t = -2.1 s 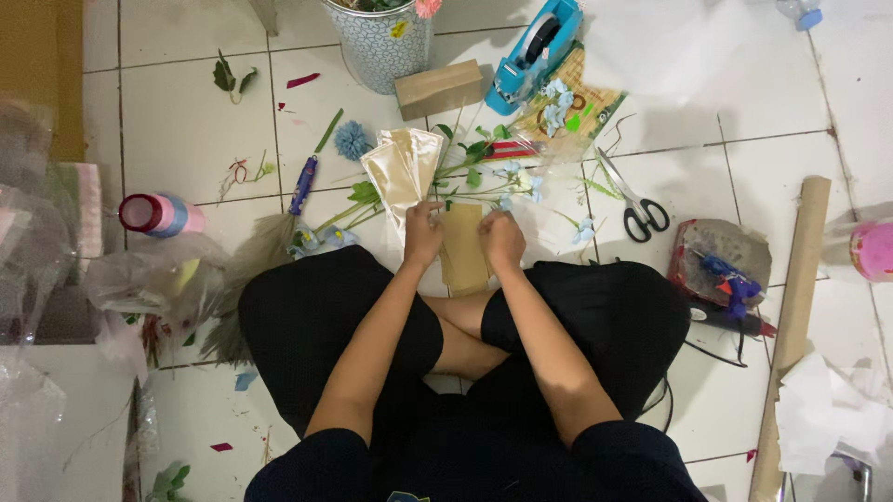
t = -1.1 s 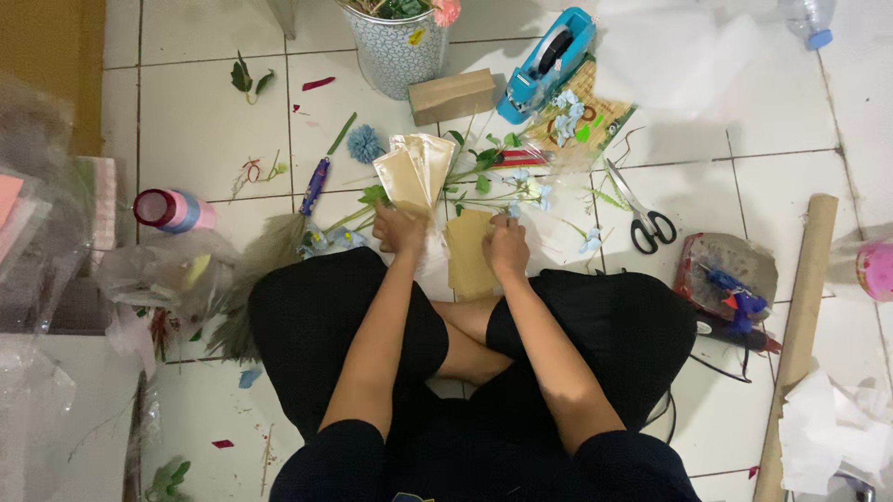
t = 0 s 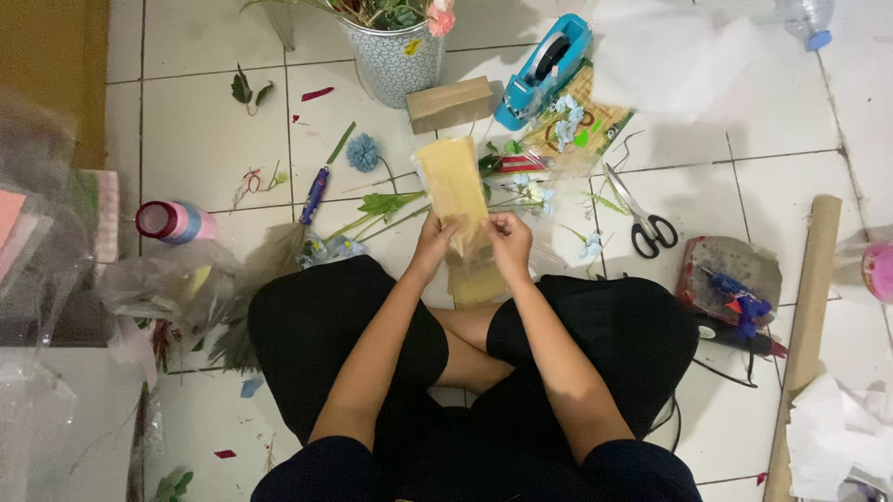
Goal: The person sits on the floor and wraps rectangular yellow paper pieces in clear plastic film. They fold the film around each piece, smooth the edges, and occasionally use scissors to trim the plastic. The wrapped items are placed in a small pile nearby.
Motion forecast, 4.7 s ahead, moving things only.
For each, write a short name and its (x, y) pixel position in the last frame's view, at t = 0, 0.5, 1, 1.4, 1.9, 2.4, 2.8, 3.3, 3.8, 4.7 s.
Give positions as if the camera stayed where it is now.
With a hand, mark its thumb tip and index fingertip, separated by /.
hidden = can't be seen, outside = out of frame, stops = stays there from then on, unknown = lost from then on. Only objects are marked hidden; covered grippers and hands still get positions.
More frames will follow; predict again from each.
bunch of plastic-wrapped yellow papers: (452, 188) (459, 179) (466, 186) (431, 177) (463, 185) (462, 180) (444, 176) (470, 189) (481, 192) (398, 191)
left hand: (460, 219)/(458, 203) (442, 211)/(429, 192) (449, 214)/(445, 201) (423, 203)/(419, 196) (445, 211)/(440, 201) (450, 213)/(438, 202) (433, 205)/(421, 195) (452, 216)/(448, 204) (468, 221)/(464, 208) (397, 225)/(374, 183)
right hand: (484, 220)/(488, 221) (510, 217)/(531, 192) (483, 219)/(490, 211) (517, 218)/(557, 189) (485, 217)/(491, 205) (484, 219)/(491, 207) (512, 217)/(547, 183) (490, 221)/(488, 211) (491, 219)/(490, 211) (476, 269)/(504, 235)

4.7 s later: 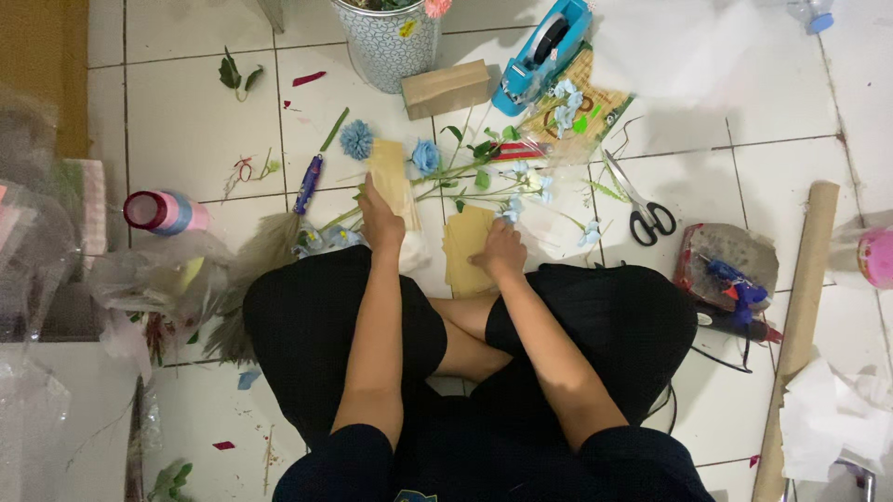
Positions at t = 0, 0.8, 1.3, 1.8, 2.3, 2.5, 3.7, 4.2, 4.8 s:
stack of yellow paper pieces: (467, 250) (478, 235) (475, 251) stops
clear plastic film sleeve: hidden (559, 208) (557, 204) (564, 188) (487, 204) (481, 204) (473, 225) (470, 221) (469, 215)
left hand: (390, 219)/(366, 176) (473, 272)/(471, 211) (471, 270)/(460, 215) (471, 272)/(464, 215) (458, 194)/(482, 196) (454, 203)/(462, 179) (457, 215)/(458, 216) (462, 215)/(459, 218) (459, 211)/(454, 211)
right hand: (471, 262)/(500, 227) (485, 229)/(491, 212) (540, 219)/(581, 201) (562, 203)/(566, 208) (505, 217)/(502, 209) (484, 229)/(482, 212) (473, 233)/(470, 240) (473, 234)/(477, 217) (486, 222)/(489, 211)

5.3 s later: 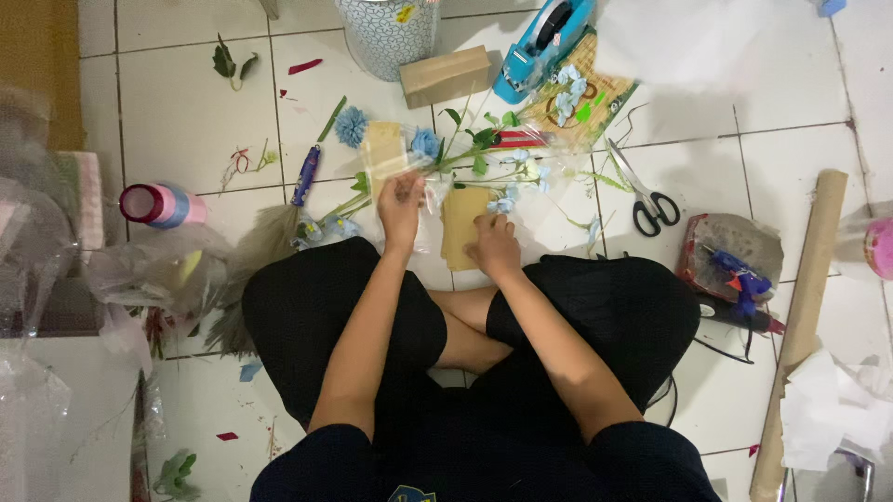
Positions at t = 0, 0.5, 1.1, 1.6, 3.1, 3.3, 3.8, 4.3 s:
yellow paper piece: hidden (466, 227) (486, 194) (483, 188) (444, 168) (440, 160) stops
clear plastic film sleeve: (412, 188) (422, 209) (428, 204) (414, 195) hidden hidden hidden hidden
black-handled scissors: (642, 194) (642, 194) (642, 194) (642, 194) (659, 196) (607, 205) (478, 237) (480, 235)
left hand: (421, 185)/(418, 182) (431, 197)/(430, 198) (429, 199)/(420, 192) (455, 200)/(446, 175) (434, 198)/(443, 170) (437, 189)/(440, 166) (430, 183)/(426, 159) (430, 184)/(427, 158)
right hand: (467, 251)/(479, 219) (479, 244)/(495, 211) (503, 206)/(503, 203) (499, 202)/(501, 199) (653, 223)/(657, 225) (594, 201)/(593, 216) (477, 244)/(478, 270) (474, 243)/(480, 270)

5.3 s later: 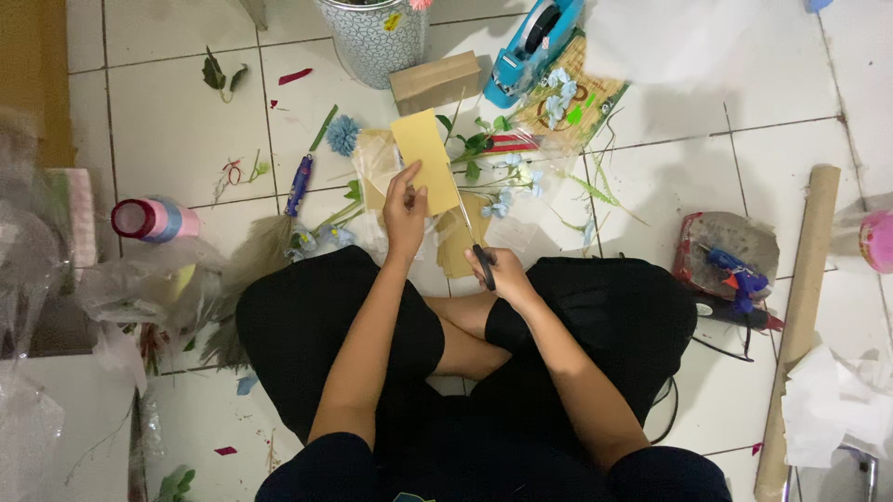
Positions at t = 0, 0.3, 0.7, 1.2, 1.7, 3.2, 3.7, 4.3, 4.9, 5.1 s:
yellow paper piece: (426, 162) (440, 170) (443, 171) (461, 182) (470, 187) (482, 208) (498, 203) (493, 203) stops
clear plastic film sleeve: hidden hidden hidden hidden hidden (399, 221) (412, 205) (408, 214) (411, 203) (407, 197)
black-handled scissors: (474, 240) (479, 236) (480, 237) (488, 230) (494, 226) (541, 205) stops
left hand: (424, 191)/(418, 165) (435, 196)/(431, 169) (439, 197)/(435, 170) (454, 207)/(454, 180) (461, 213)/(463, 185) (469, 227)/(477, 206) (425, 227)/(433, 205) (441, 237)/(434, 208) (435, 230)/(428, 212) (436, 230)/(425, 214)
right hand: (464, 248)/(478, 275) (472, 241)/(480, 270) (471, 243)/(483, 271) (481, 237)/(488, 266) (484, 230)/(488, 258) (505, 212)/(516, 202) (504, 218)/(506, 216) (500, 216)/(499, 213) stops

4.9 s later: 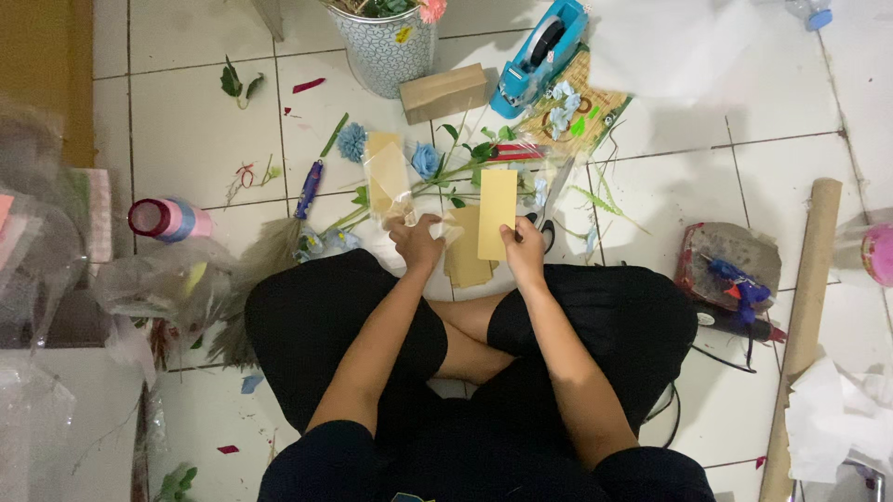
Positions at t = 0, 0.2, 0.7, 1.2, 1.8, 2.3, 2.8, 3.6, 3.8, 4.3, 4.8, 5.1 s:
yellow paper piece: (497, 213) (496, 215) (497, 216) (473, 226) (466, 227) (467, 231) (468, 230) (456, 216) (441, 199) (455, 210) stops
clear plastic film sleeve: (419, 212) (415, 207) (409, 195) (414, 195) (426, 198) (433, 200) (443, 204) (424, 194) (418, 190) (436, 197) (447, 199) (447, 200)
left hand: (442, 239)/(435, 222) (443, 239)/(432, 223) (433, 214)/(430, 206) (414, 195)/(412, 184) (431, 196)/(430, 183) (443, 201)/(439, 183) (449, 206)/(445, 185) (418, 192)/(412, 177) (405, 188)/(396, 171) (429, 195)/(421, 177) (459, 217)/(460, 199) (458, 216)/(460, 198)
right hand: (503, 226)/(503, 224) (503, 226)/(503, 224) (503, 228)/(503, 225) (486, 235)/(485, 232) (481, 235)/(480, 234) (482, 234)/(480, 235) (482, 230)/(483, 239) (490, 232)/(496, 244) (492, 235)/(491, 237) (489, 230)/(488, 237) (491, 229)/(489, 235) (492, 228)/(494, 226)

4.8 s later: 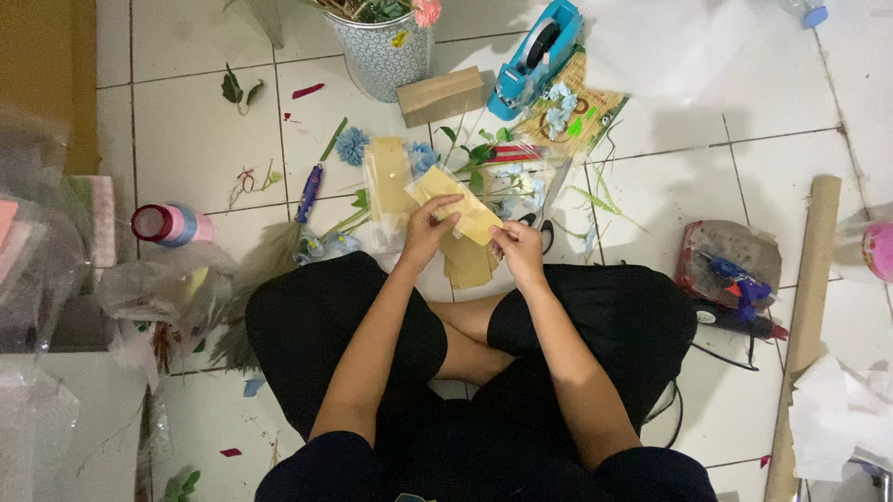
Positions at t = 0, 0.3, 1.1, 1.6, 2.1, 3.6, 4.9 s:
left hand: (459, 217)/(460, 199) (458, 215)/(460, 197) (474, 225)/(476, 208) (479, 229)/(475, 201) (447, 206)/(444, 189) (443, 203)/(430, 179) (455, 210)/(459, 197)
right hand: (492, 228)/(489, 234) (492, 227)/(494, 225) (495, 226)/(494, 226) (494, 227)/(500, 220) stops

